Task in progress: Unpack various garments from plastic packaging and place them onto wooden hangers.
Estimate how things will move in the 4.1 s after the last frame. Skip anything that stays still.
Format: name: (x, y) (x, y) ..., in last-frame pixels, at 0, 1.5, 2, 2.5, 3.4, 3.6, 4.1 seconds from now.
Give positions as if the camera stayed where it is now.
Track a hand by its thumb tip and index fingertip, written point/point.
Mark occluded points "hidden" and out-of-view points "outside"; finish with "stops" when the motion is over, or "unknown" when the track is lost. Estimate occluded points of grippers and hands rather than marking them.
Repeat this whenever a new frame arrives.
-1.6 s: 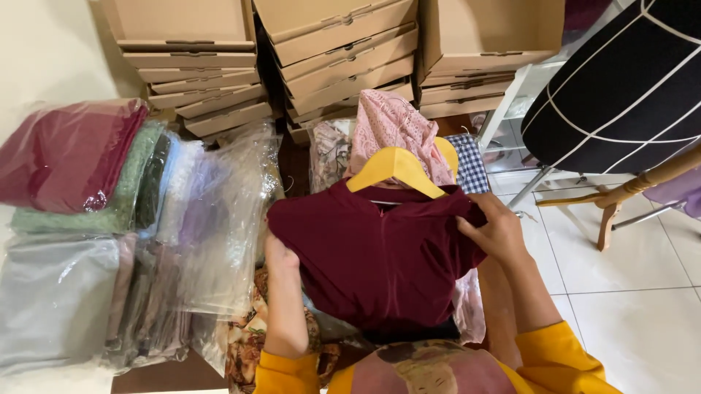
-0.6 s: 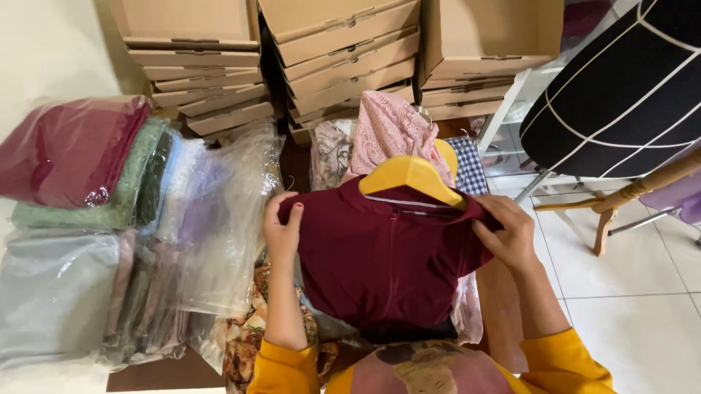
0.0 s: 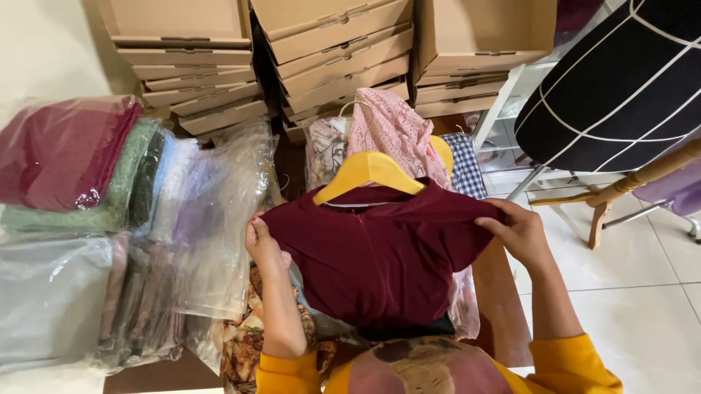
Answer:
maroon zip-neck garment: (375, 254) (351, 155) (350, 198) (357, 172) stops
wooden hanger: (369, 167) (509, 47) (416, 130) (423, 128) stops
black garment: (411, 327) (411, 327) (411, 327) (399, 284) (408, 293) (405, 291) (337, 276)
left hand: (255, 216)/(265, 213) (247, 178)/(223, 166) (335, 221)/(332, 203) (406, 306)/(383, 263) (400, 322)/(397, 308) (382, 311)/(383, 298) (318, 298)/(309, 276)
right hand: (476, 222)/(479, 205) (479, 159)/(489, 149) (419, 198)/(430, 189) (417, 271)/(430, 259) (424, 279)/(429, 250) (411, 322)/(400, 297) (374, 309)/(389, 293)

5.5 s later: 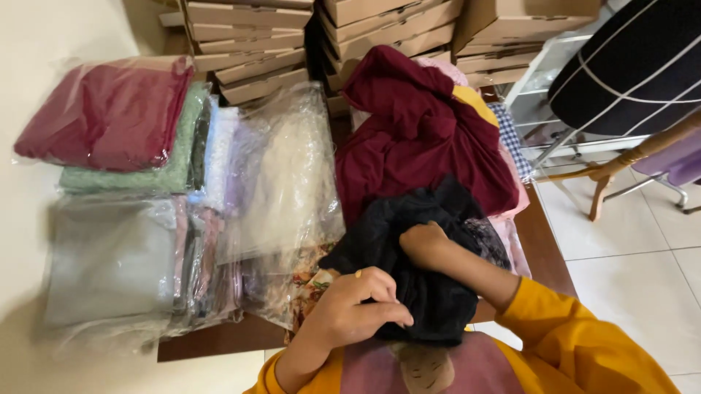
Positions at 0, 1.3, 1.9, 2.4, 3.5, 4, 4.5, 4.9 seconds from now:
black garment: (411, 268) (403, 255) (403, 255) (403, 255) (410, 272) (425, 251) (429, 238) (456, 220)
wooden hanger: hidden (325, 176) (413, 78) (388, 161) (412, 206) (523, 173) (587, 251) (527, 225)
clear plastic bag: (283, 175) (283, 175) (366, 81) (360, 136) (302, 166) stops
left hand: (404, 318)/(406, 317) (322, 211)/(310, 192) (358, 201)/(329, 171) (410, 183)/(391, 159) (422, 224)/(425, 210) (420, 186)/(419, 154) (396, 163)/(411, 140) (500, 211)/(552, 180)
right hand: (414, 250)/(415, 248) (321, 140)/(321, 153) (505, 82)/(473, 100) (445, 146)/(426, 148) (448, 168)/(434, 170) (507, 208)/(506, 205) (575, 270)/(574, 261) (511, 233)/(514, 223)

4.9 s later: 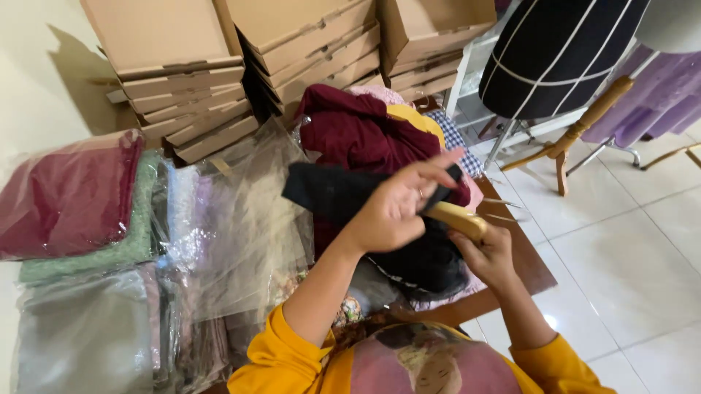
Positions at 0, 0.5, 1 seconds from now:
black garment: (394, 235) (397, 233) (372, 240)
wooden hanger: (466, 222) (480, 193) (402, 158)
left hand: (415, 223)/(442, 189) (396, 197)/(397, 176) (336, 185)/(327, 167)
right hand: (454, 233)/(455, 223) (473, 215)/(468, 215) (452, 273)/(443, 247)

